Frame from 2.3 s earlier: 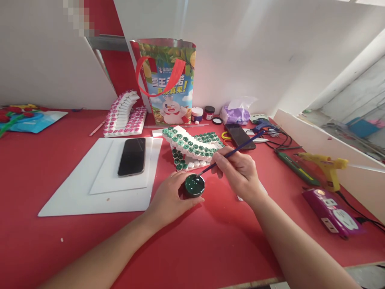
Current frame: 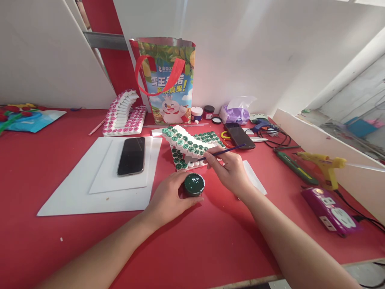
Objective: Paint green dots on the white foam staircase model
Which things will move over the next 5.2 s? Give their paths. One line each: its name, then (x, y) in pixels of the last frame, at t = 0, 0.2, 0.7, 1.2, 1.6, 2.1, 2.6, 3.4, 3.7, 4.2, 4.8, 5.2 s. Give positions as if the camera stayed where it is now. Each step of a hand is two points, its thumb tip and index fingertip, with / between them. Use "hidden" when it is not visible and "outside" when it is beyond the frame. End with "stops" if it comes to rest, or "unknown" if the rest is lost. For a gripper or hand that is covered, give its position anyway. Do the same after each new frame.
blue paintbrush: (219, 153) (221, 152) (223, 151) (219, 153) (218, 154) (221, 152) (216, 156) (231, 155) (228, 155) (236, 147) (219, 154) (221, 153)
right hand: (206, 154)/(207, 165) (209, 152)/(209, 162) (209, 151)/(208, 161) (208, 153)/(210, 166) (206, 154)/(208, 168) (207, 154)/(210, 167) (205, 156)/(206, 168) (219, 155)/(218, 168) (213, 158)/(213, 172) (222, 146)/(218, 156) (206, 155)/(205, 162) (209, 154)/(211, 164)

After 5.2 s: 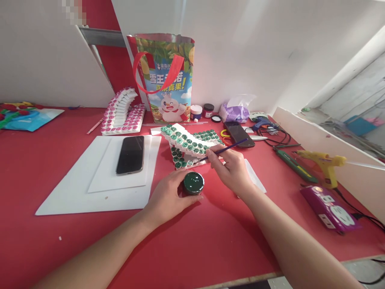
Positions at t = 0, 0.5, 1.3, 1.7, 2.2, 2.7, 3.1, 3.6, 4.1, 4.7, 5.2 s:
blue paintbrush: (221, 151) (218, 153) (215, 153) (216, 154) (214, 154) (210, 155) (210, 155) (213, 154) (215, 152) (213, 153) (217, 153)
right hand: (209, 152)/(210, 163) (205, 153)/(204, 162) (204, 153)/(203, 161) (204, 154)/(204, 163) (202, 155)/(201, 163) (200, 155)/(200, 164) (200, 154)/(198, 163) (202, 153)/(200, 160) (205, 153)/(203, 160) (202, 153)/(202, 160) (205, 153)/(206, 163)

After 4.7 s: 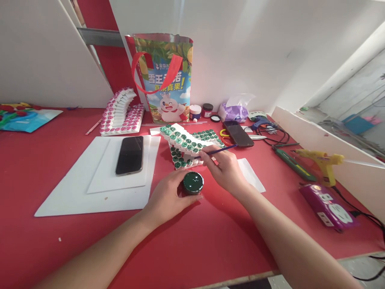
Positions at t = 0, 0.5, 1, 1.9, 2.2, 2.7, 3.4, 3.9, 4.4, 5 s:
blue paintbrush: (212, 153) (216, 153) (215, 152) (214, 154) (216, 153) (214, 154) (217, 151) (217, 151) (218, 151) (228, 147)
right hand: (202, 153)/(201, 160) (205, 153)/(206, 163) (205, 152)/(208, 165) (204, 153)/(205, 164) (205, 153)/(206, 164) (204, 154)/(205, 164) (206, 151)/(207, 165) (205, 152)/(206, 164) (205, 152)/(208, 166) (213, 147)/(212, 157)

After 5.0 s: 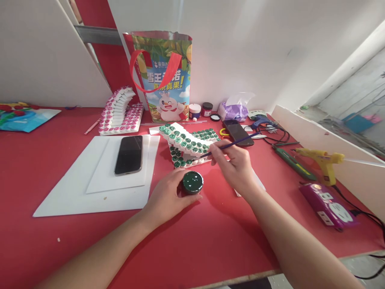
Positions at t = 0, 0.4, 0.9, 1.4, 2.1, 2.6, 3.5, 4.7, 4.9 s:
blue paintbrush: (227, 146) (228, 150) (232, 147) (222, 147) (220, 149) (218, 148) (218, 148) (214, 150) (215, 150)
right hand: (213, 146)/(211, 156) (214, 151)/(213, 165) (218, 147)/(216, 160) (208, 147)/(208, 159) (206, 148)/(205, 158) (206, 149)/(206, 160) (205, 150)/(205, 158) (202, 151)/(203, 162) (202, 152)/(204, 164)

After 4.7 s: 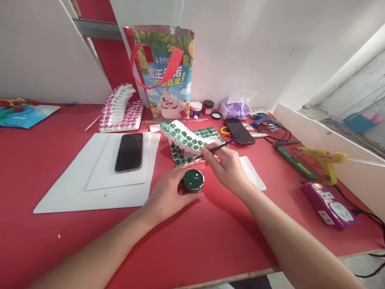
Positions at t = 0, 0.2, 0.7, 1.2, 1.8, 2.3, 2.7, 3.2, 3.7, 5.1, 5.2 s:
blue paintbrush: (216, 149) (217, 148) (217, 149) (215, 150) (216, 150) (231, 143) (233, 145) (232, 145) (229, 145) (226, 145) (226, 145)
right hand: (204, 149)/(205, 160) (204, 150)/(205, 162) (204, 150)/(205, 162) (205, 150)/(207, 163) (203, 151)/(201, 161) (215, 141)/(215, 154) (219, 144)/(218, 157) (217, 145)/(216, 158) (215, 146)/(214, 156) (215, 145)/(213, 154) (214, 144)/(212, 153)

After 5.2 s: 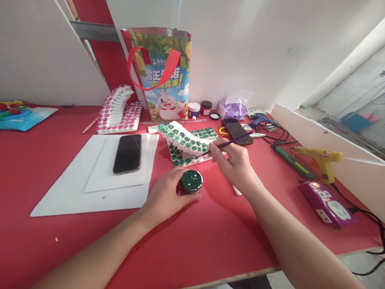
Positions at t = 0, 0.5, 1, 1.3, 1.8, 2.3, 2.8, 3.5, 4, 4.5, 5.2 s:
blue paintbrush: (223, 145) (219, 148) (215, 150) (220, 147) (222, 146) (222, 146) (219, 147) (220, 147) (216, 149) (218, 148) (230, 143)
right hand: (212, 145)/(210, 154) (207, 148)/(208, 161) (207, 149)/(210, 162) (208, 148)/(208, 158) (211, 146)/(211, 155) (211, 145)/(210, 154) (208, 147)/(209, 157) (209, 147)/(209, 156) (207, 148)/(207, 158) (206, 148)/(208, 161) (215, 143)/(213, 154)

